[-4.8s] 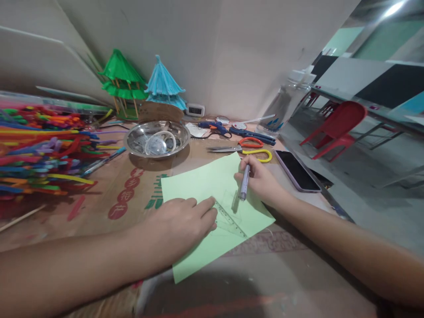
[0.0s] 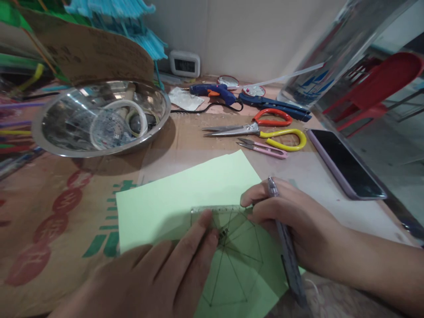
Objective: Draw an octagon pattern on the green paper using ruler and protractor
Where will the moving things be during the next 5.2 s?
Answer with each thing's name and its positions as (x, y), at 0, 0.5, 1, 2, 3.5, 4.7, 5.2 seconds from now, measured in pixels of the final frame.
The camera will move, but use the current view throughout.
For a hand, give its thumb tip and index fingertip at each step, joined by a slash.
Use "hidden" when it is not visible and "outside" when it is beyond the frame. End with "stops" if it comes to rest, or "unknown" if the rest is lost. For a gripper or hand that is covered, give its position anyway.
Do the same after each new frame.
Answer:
purple mechanical pencil: (286, 240) (287, 241) (287, 238) (287, 238) (286, 240) (290, 171) (284, 181)
right hand: (257, 215)/(256, 227) (265, 217)/(254, 224) (261, 216)/(252, 223) (262, 215)/(252, 223) (259, 215)/(255, 226) (206, 171)/(217, 179) (205, 192)/(225, 200)

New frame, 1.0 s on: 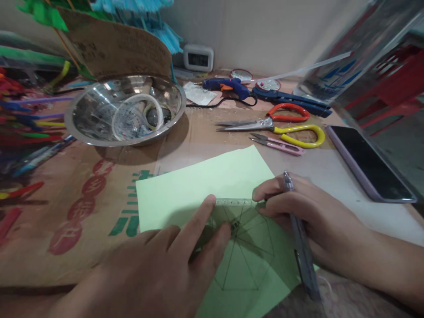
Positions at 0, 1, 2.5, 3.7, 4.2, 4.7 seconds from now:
purple mechanical pencil: (300, 235) (301, 235) (300, 236) (310, 166) (303, 176) (308, 193)
left hand: (183, 252)/(222, 227) (173, 258)/(221, 223) (177, 257)/(222, 221) (185, 257)/(221, 225) (182, 264)/(224, 224) (181, 264)/(225, 223)
right hand: (272, 213)/(264, 218) (274, 211)/(264, 218) (271, 211)/(267, 221) (220, 164)/(230, 172) (218, 184)/(238, 193) (218, 190)/(237, 196)

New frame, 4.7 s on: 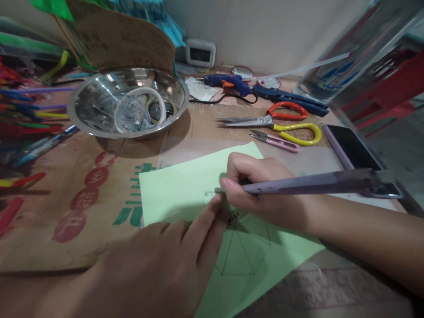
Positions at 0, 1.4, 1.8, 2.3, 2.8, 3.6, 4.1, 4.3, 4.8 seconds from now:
green paper sheet: (228, 219) (228, 219) (228, 219) (228, 219) (228, 219) (228, 219) (230, 235) (234, 235) (249, 220)
purple mechanical pencil: (305, 185) (283, 127) (319, 155) (256, 165) (254, 173) (248, 184) (248, 193) (263, 200) (274, 176)
clear triangular ruler: (231, 213) (230, 229) (231, 225) (232, 221) (234, 221) (241, 236) (238, 227) (235, 225) (227, 207)
left hand: (182, 253)/(224, 215) (192, 261)/(222, 235) (209, 249)/(223, 226) (218, 246)/(223, 224) (220, 245)/(224, 223) (205, 247)/(231, 233) (221, 252)/(226, 226) (219, 248)/(226, 226) (199, 225)/(214, 214)
right hand: (220, 183)/(238, 189) (236, 159)/(253, 161) (253, 139)/(244, 146) (236, 156)/(240, 145) (228, 173)/(233, 152) (226, 174)/(233, 161) (227, 180)/(232, 167) (245, 173)/(249, 174) (261, 163)/(268, 158)

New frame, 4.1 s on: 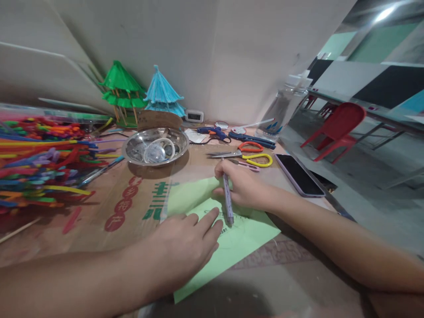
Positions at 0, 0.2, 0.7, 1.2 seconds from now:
green paper sheet: (219, 228) (220, 225) (231, 217) (228, 223)
purple mechanical pencil: (228, 198) (236, 200) (243, 186) (257, 213)
clear triangular ruler: (224, 224) (222, 224) (216, 211) (218, 215)
left hand: (213, 243)/(216, 226) (212, 242)/(216, 227) (197, 227)/(207, 219) (204, 228)/(206, 225)
right hand: (215, 192)/(216, 181) (225, 185)/(225, 183) (235, 179)/(237, 175) (236, 206)/(245, 197)

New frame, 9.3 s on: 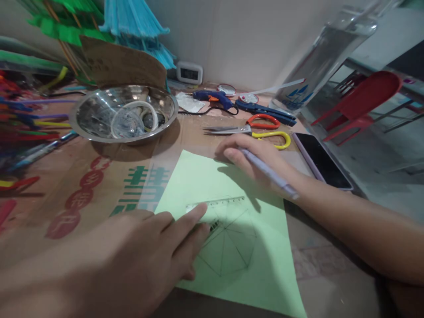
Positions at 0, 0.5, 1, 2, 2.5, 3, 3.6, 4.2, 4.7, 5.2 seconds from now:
green paper sheet: (229, 228) (229, 228) (232, 229) (221, 191) (230, 220) (235, 220) (226, 225) stops
purple mechanical pencil: (266, 170) (229, 182) (226, 192) (245, 161) (274, 198) (267, 185) (267, 233) (267, 220) stops
clear triangular ruler: hidden (219, 215) (220, 217) (209, 201) (212, 214) (216, 232) (213, 229) (212, 212) stops
right hand: (221, 152)/(219, 154) (207, 180)/(203, 160) (205, 180)/(201, 170) (233, 150)/(239, 140) (246, 177)/(257, 170) (236, 171)/(246, 164) (233, 230)/(241, 222) (246, 194)/(246, 205) (243, 194)/(245, 203) (244, 191)/(245, 202)

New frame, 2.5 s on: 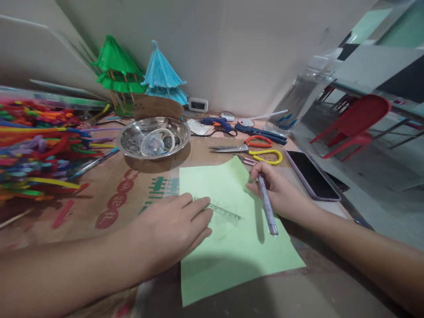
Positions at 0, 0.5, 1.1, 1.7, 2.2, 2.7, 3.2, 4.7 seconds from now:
purple mechanical pencil: (267, 204) (261, 194) (260, 231) (261, 222) (261, 222) (260, 220) stops
clear triangular ruler: (217, 218) (220, 233) (217, 229) (216, 215) stops
left hand: (204, 225)/(206, 215) (209, 249)/(207, 235) (202, 228)/(202, 236) (188, 238)/(212, 234) (203, 242)/(206, 219) (200, 239)/(205, 220) (197, 241)/(209, 217) (204, 239)/(210, 218)
right hand: (244, 187)/(253, 181) (235, 182)/(244, 176) (234, 229)/(240, 223) (244, 202)/(244, 210) (242, 202)/(243, 208) (243, 199)/(243, 207) stops

